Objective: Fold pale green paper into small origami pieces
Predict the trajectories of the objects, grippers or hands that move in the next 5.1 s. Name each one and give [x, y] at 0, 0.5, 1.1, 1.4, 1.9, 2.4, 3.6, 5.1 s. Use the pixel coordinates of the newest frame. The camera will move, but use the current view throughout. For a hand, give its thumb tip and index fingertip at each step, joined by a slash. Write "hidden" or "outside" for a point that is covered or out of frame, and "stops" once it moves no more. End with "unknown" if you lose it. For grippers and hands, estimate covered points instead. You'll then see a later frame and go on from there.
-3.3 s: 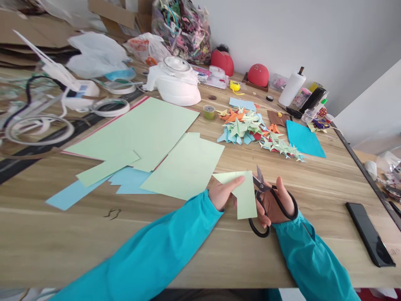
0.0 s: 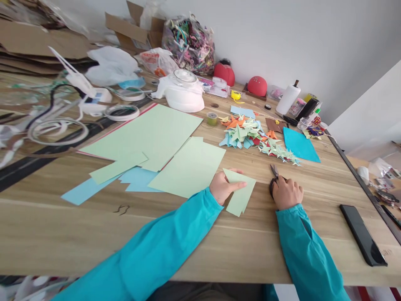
black-handled scissors: [275, 178] [286, 176] stops
pale green paper square: [236, 178] [247, 187] [259, 187] [252, 196] [254, 189] [248, 173] [249, 184] [248, 185]
short pale green paper strip: [239, 199] [239, 204] [192, 159] [183, 164] stops
left hand: [248, 184]/[242, 174] [248, 186]/[249, 174] [187, 158]/[192, 144] [241, 185]/[262, 179] [238, 186]/[244, 190] [235, 177]/[239, 181] [237, 183]/[242, 176] [254, 212]/[251, 190]
right hand: [276, 182]/[280, 178] [258, 184]/[252, 185] [264, 177]/[269, 186] [257, 184]/[264, 192] [262, 177]/[270, 186] [266, 188]/[258, 177] [256, 183]/[259, 183] [261, 186]/[265, 178]

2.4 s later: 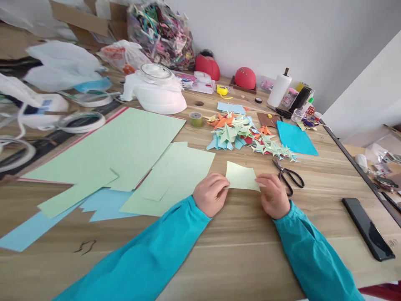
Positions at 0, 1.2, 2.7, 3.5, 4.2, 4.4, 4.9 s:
pale green paper square: [242, 177] [244, 189] stops
left hand: [227, 185]/[232, 189] [231, 191]/[236, 182] [252, 220]/[247, 195] stops
right hand: [264, 192]/[254, 181] [253, 186]/[256, 186] [258, 189]/[261, 180] [257, 189]/[252, 189] stops

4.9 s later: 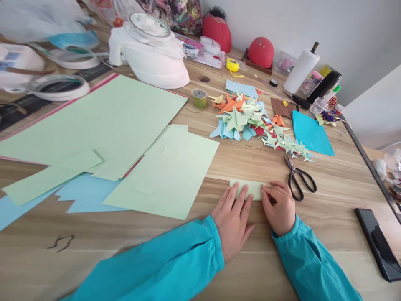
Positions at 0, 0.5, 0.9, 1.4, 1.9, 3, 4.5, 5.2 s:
left hand: [255, 223]/[252, 196] [256, 223]/[252, 196] [256, 224]/[252, 196] [256, 223]/[251, 196] [257, 224]/[253, 197] [250, 206]/[250, 200] [247, 197]/[243, 200] [247, 198]/[244, 200]
right hand: [264, 190]/[259, 189] [265, 190]/[259, 189] [262, 191]/[260, 188] [254, 202]/[250, 204] [255, 202]/[251, 208] [257, 200]/[254, 200] [255, 203]/[250, 202] [256, 198]/[250, 200]

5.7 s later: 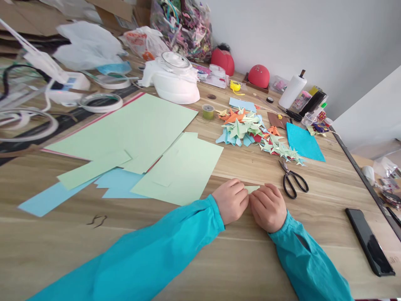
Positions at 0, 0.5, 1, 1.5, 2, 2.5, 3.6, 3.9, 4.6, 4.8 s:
left hand: [250, 197]/[243, 201] [244, 190]/[241, 192] [247, 197]/[245, 199] [243, 190]/[241, 188] [248, 194]/[250, 192] [244, 190]/[242, 191] [234, 179]/[231, 182] [251, 186]/[247, 198] [249, 182]/[249, 184] [251, 185]/[248, 186]
right hand: [254, 200]/[248, 201] [262, 191]/[258, 192] [253, 198]/[245, 198] [262, 193]/[254, 192] [256, 197]/[249, 198] [262, 196]/[258, 194] [270, 189]/[263, 187] [262, 198]/[256, 195] [262, 192]/[265, 183] [260, 188]/[258, 194]

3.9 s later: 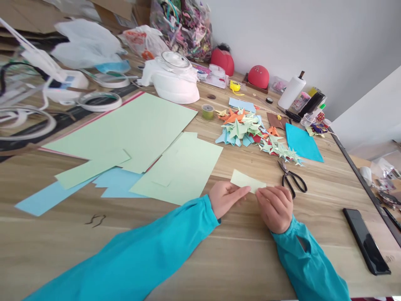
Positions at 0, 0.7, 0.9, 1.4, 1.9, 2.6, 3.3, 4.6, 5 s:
pale green paper square: [248, 182] [248, 182] [249, 186] [249, 187] [250, 187] [248, 188] [249, 187] [254, 179] [255, 176]
left hand: [250, 186]/[246, 198] [248, 182]/[248, 185] [249, 185]/[247, 187] [247, 179]/[246, 182] [246, 178]/[245, 184] [243, 177]/[239, 186] [251, 198]/[245, 193] [242, 176]/[241, 175] [249, 182]/[244, 175]
right hand: [261, 198]/[255, 195] [261, 192]/[264, 183] [259, 188]/[257, 194] [259, 190]/[257, 195] [259, 189]/[257, 193] [259, 189]/[258, 193] [252, 197]/[254, 192] [264, 186]/[262, 190] [261, 192]/[260, 187]

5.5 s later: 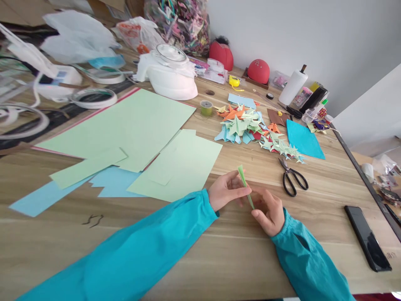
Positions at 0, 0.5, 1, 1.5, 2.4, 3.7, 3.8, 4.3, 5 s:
pale green paper square: [246, 186] [250, 189] [244, 188] [243, 187] [248, 186] [254, 189] [255, 189] [255, 183] [253, 197]
left hand: [253, 190]/[250, 177] [246, 192]/[254, 180] [237, 182]/[241, 180] [236, 177]/[240, 176] [236, 171]/[247, 172] [246, 189]/[248, 170] [247, 194]/[254, 183] [251, 188]/[251, 192] [251, 192]/[252, 193]
right hand: [249, 212]/[248, 189] [258, 195]/[255, 189] [262, 188]/[262, 182] [261, 187]/[261, 182] [261, 187]/[261, 184] [262, 186]/[260, 192] [262, 185]/[261, 192] [256, 197]/[266, 179] [252, 197]/[256, 194]

